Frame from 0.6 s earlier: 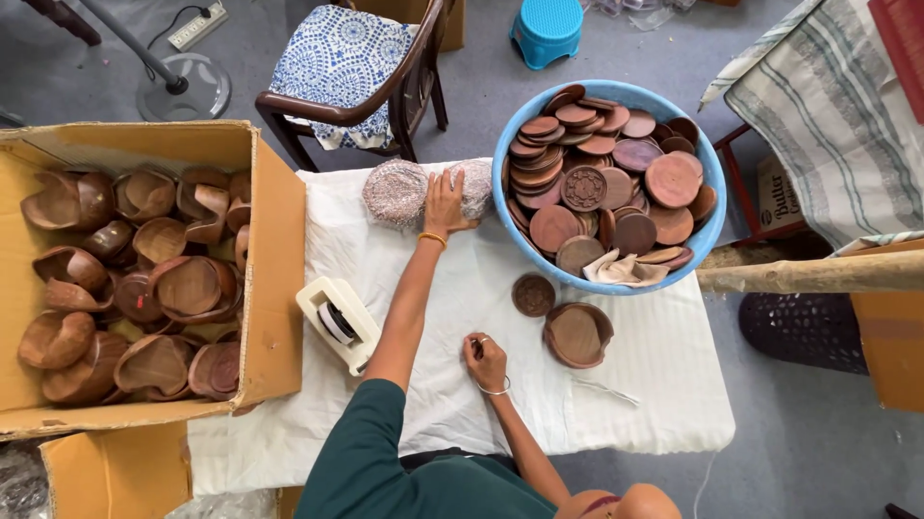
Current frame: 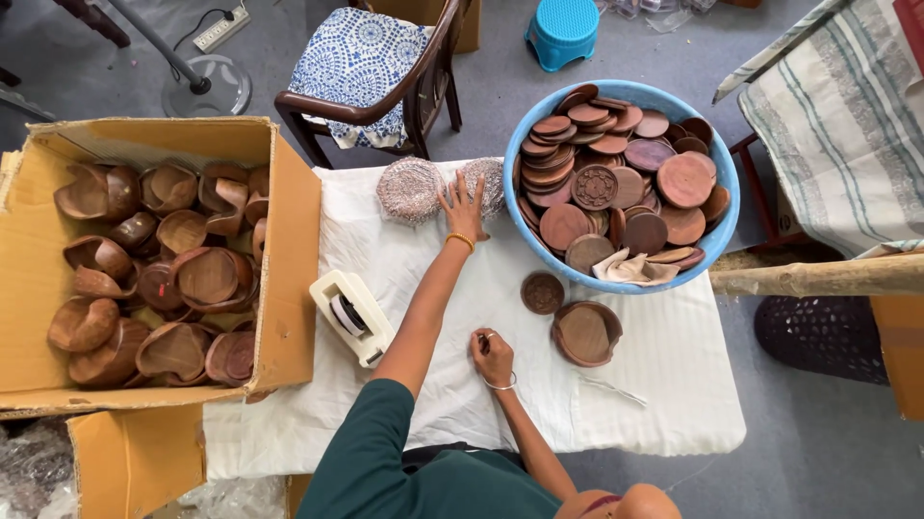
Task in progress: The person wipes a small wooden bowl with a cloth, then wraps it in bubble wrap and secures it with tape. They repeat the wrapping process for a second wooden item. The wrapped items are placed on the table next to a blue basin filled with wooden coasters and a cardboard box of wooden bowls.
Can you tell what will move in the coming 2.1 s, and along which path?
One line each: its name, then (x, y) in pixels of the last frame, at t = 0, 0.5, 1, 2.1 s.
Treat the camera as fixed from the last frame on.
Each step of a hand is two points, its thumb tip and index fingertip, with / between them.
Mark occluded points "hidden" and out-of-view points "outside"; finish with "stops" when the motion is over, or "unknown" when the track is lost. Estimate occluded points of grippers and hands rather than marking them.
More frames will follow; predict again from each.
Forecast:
left hand: (490, 236)/(479, 171) (495, 310)/(459, 267) (246, 299)/(211, 285) (236, 282)/(207, 273)

